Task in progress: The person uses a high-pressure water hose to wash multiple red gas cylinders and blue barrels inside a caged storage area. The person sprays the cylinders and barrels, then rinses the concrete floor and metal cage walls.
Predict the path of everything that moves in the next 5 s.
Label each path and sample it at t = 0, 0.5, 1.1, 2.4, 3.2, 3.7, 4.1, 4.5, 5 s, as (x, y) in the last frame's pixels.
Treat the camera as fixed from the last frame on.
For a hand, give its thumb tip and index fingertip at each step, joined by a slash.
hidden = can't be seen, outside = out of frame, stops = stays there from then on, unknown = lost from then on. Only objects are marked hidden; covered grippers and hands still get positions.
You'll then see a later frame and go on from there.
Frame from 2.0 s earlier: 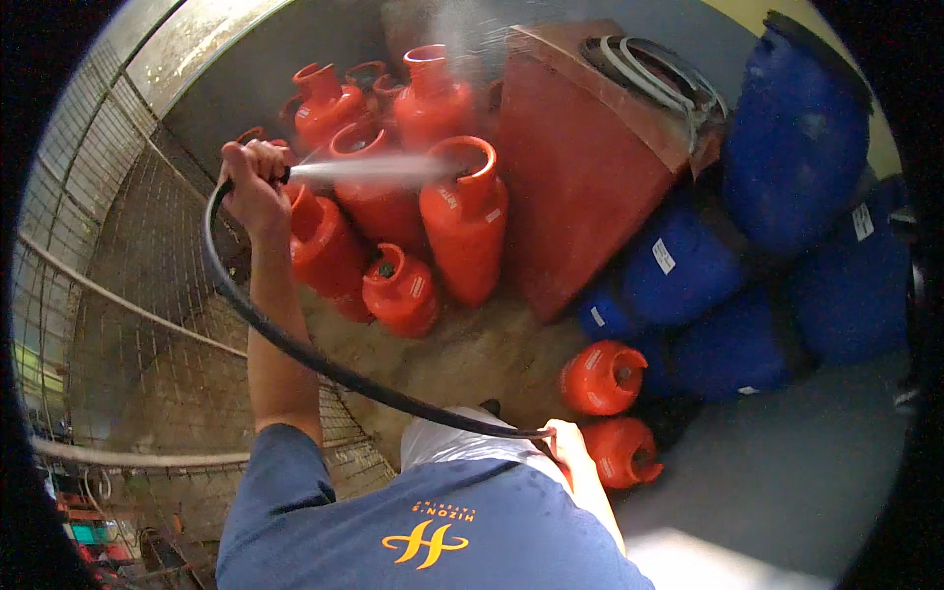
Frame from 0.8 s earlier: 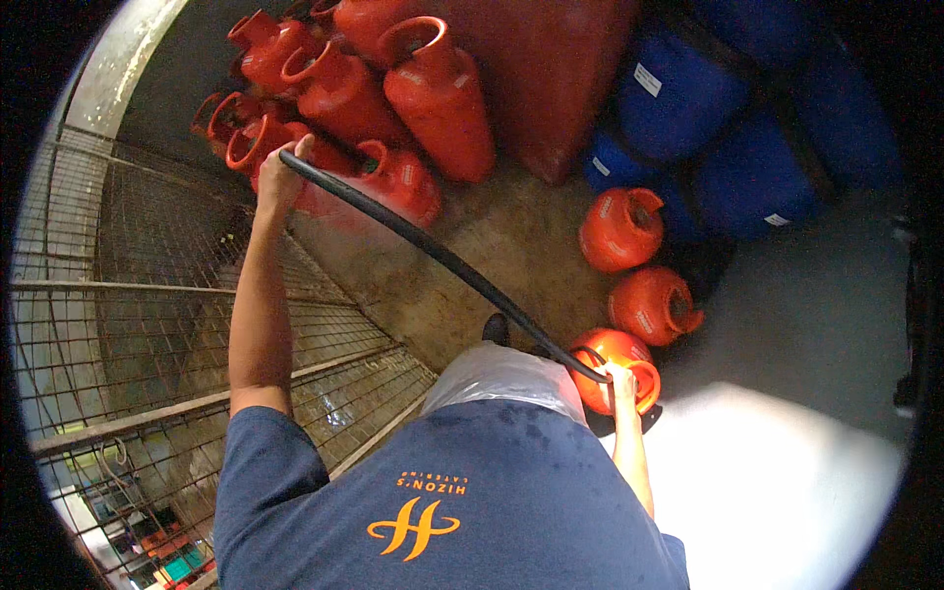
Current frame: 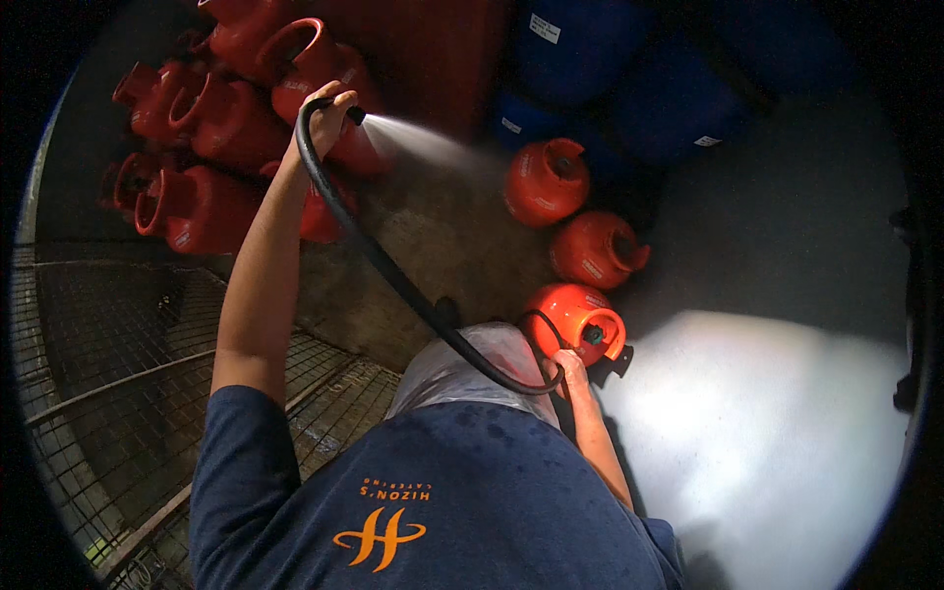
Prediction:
black water hose with spray nozzle: (391, 271) (411, 227) (419, 249) (521, 201) (413, 79) (399, 48) outside hidden outside
left hand: (352, 95)/(352, 106) (287, 136)/(285, 126) (347, 111)/(346, 116) (629, 120)/(628, 122) outside unknown
right hand: (547, 362)/(554, 366) (547, 357)/(557, 366) (570, 355)/(577, 373) (497, 382)/(489, 395) (467, 301)/(470, 320) (443, 302)/(447, 289) (451, 261)/(458, 270) (426, 250)/(435, 259) (400, 249)/(411, 262)

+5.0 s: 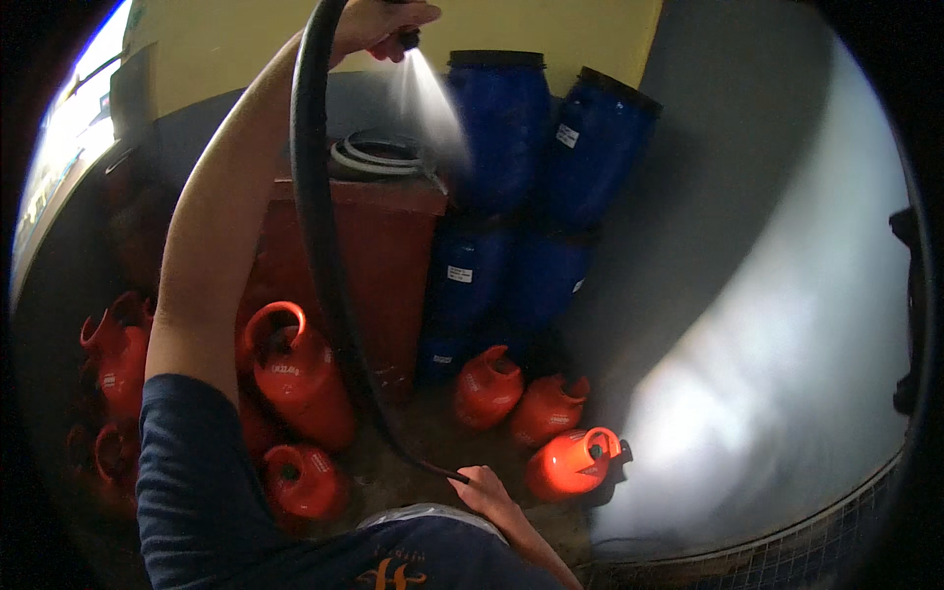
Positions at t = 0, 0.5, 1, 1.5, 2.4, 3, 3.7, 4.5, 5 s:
black water hose with spray nozzle: (320, 243) (306, 254) (159, 342) (162, 343) (285, 426) (304, 467) (431, 413) (486, 441) (458, 451)
left hand: (435, 9)/(414, 33) (271, 10)/(249, 38) outside/(277, 13) (263, 111)/(247, 131) (327, 282)/(316, 294) (412, 268)/(399, 289) (595, 285)/(583, 294) (686, 430)/(673, 435) (632, 480)/(620, 480)
right hand: (452, 479)/(461, 485) (435, 475)/(445, 480) (406, 467)/(416, 472) (406, 489)/(413, 490) (464, 537)/(468, 537) (498, 539)/(494, 538) (493, 566)/(494, 568) (427, 584)/(425, 589) outside

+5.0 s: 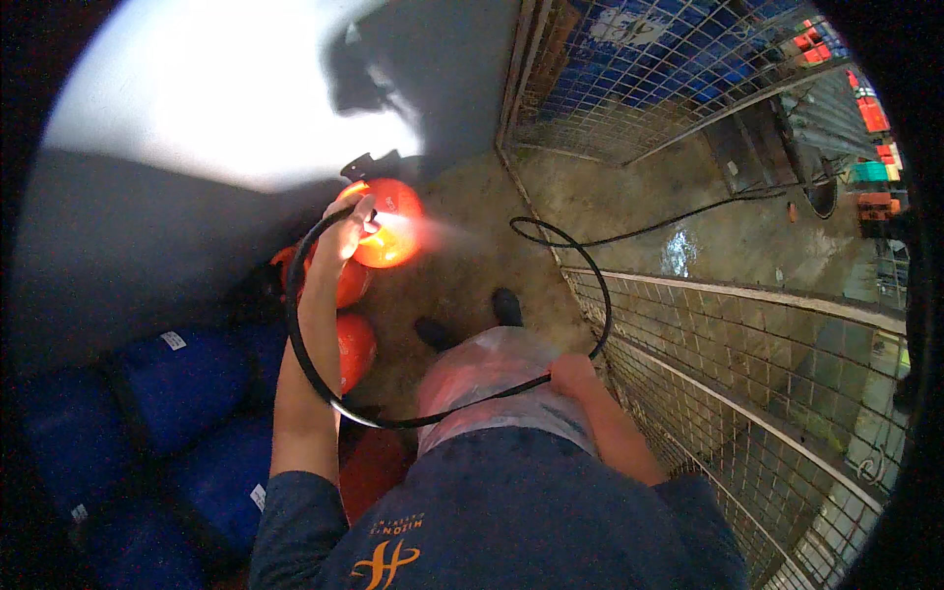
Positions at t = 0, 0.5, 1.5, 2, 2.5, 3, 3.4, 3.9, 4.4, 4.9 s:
black water hose with spray nozzle: (376, 423) (394, 431) (363, 430) (338, 452) (345, 506) (362, 513) (331, 519) (419, 480) (485, 485) outside
left hand: (372, 198)/(374, 211) (347, 156)/(343, 172) (285, 115)/(295, 146) (156, 308)/(171, 320) (172, 398)/(189, 412) (203, 423)/(219, 436) (251, 433)/(263, 431) (338, 440)/(348, 452) (395, 517)/(405, 516) outside
right hand: (554, 384)/(557, 381) (566, 359)/(568, 358) (545, 329)/(541, 324) (535, 339)/(535, 334) (490, 338)/(491, 331) (458, 321)/(456, 311) (391, 316)/(393, 314) (351, 405)/(355, 407) (422, 441)/(438, 429) outside

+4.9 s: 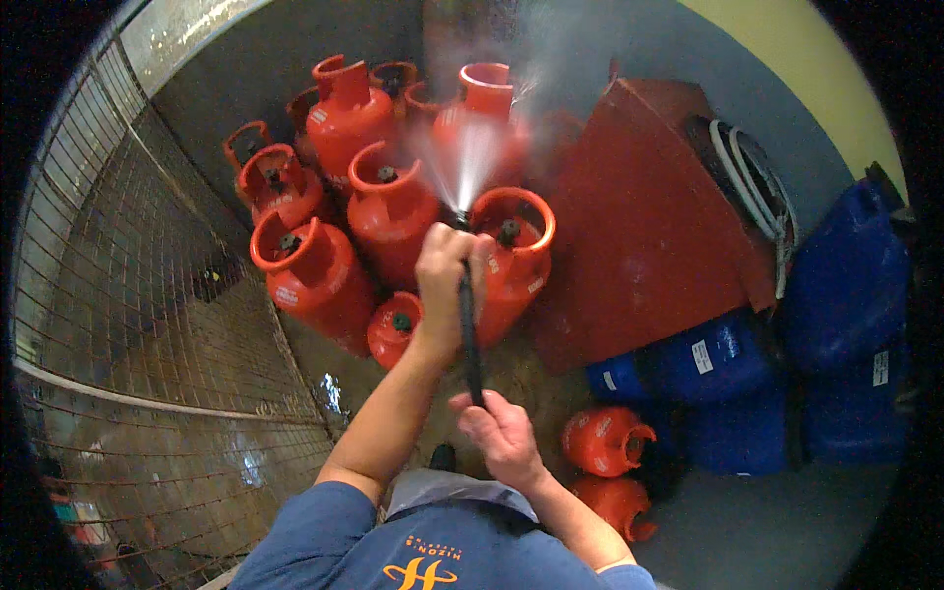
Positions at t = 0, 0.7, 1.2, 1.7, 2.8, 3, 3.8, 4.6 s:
black water hose with spray nozzle: (470, 347) (400, 269) (350, 309) (426, 182) (514, 110) (514, 114) (441, 86) (284, 249)
left hand: (484, 237)/(474, 252) (392, 125)/(380, 146) (417, 123)/(409, 153) (489, 111)/(476, 120) (563, 44)/(549, 58) (568, 55)/(553, 69) (442, 20)/(438, 33) (211, 133)/(223, 146)
right hand: (469, 410)/(457, 403) (452, 358)/(420, 342) (486, 184)/(475, 184) (547, 163)/(543, 160) (505, 213)/(514, 217) (502, 214)/(515, 221) (507, 213)/(519, 224) (513, 201)/(524, 215)

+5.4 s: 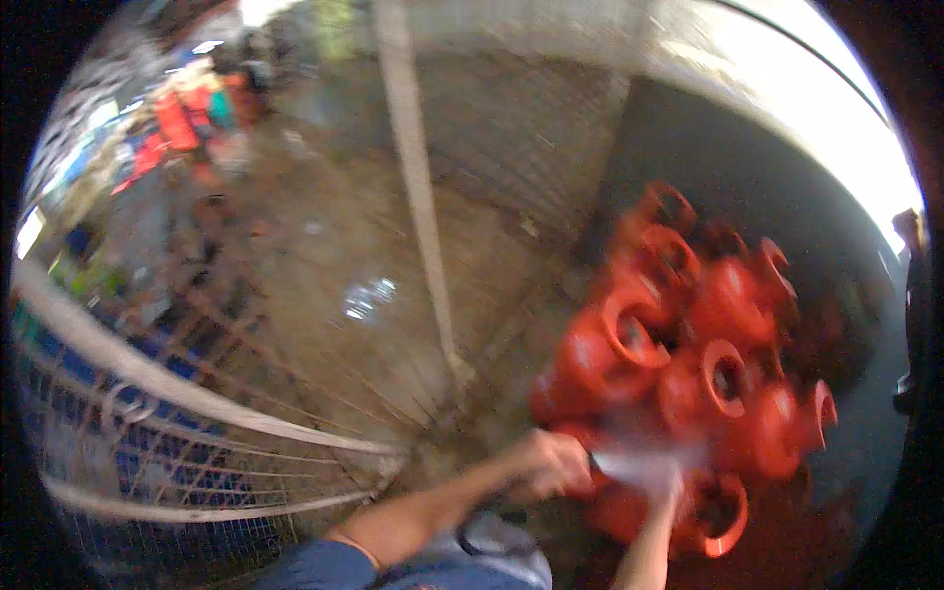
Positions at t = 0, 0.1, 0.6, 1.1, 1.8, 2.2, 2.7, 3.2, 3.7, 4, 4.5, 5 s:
black water hose with spray nozzle: (472, 528) (496, 541) (518, 511) (493, 493) (474, 477) (452, 455) (534, 416) (603, 471) outside (615, 577) outside outside
left hand: (577, 472)/(572, 478) (594, 511)/(585, 514) (541, 460)/(535, 460) (499, 444)/(493, 444) (455, 433)/(469, 427) (464, 392)/(464, 381) (568, 332)/(583, 315) (663, 382)/(662, 367) (619, 511)/(622, 495) outside outside outside
right hand: (647, 463)/(652, 457) (656, 464)/(659, 458) (554, 490)/(549, 482) (508, 518)/(512, 520) (492, 499)/(499, 502) (456, 479)/(455, 493) (517, 458)/(491, 472) (599, 493)/(571, 505) (636, 470)/(626, 466) (614, 479)/(605, 474) (555, 536)/(553, 534) (598, 562)/(599, 561)

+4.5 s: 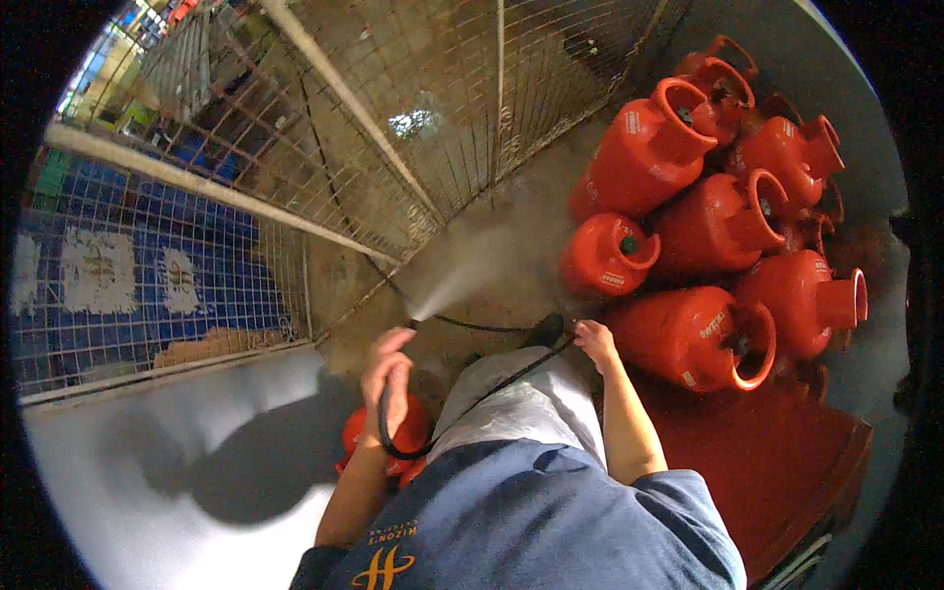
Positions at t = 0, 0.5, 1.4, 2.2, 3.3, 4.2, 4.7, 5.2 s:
black water hose with spray nozzle: (413, 451) (425, 441) (398, 433) (411, 463) (400, 472) (486, 376) (542, 301) (536, 214)
left hand: (405, 362)/(410, 365) (340, 384)/(349, 377) (289, 462)/(289, 454) (293, 479)/(293, 469) (301, 415)/(313, 406) (508, 327)/(505, 324) (582, 273)/(578, 268) (566, 162)/(563, 157)
right hand: (580, 326)/(577, 325) (616, 374)/(615, 377) (607, 346)/(607, 347) (597, 343)/(599, 344) (591, 353)/(588, 352) (598, 359)/(596, 360) (600, 287)/(596, 291) (544, 194)/(522, 212)

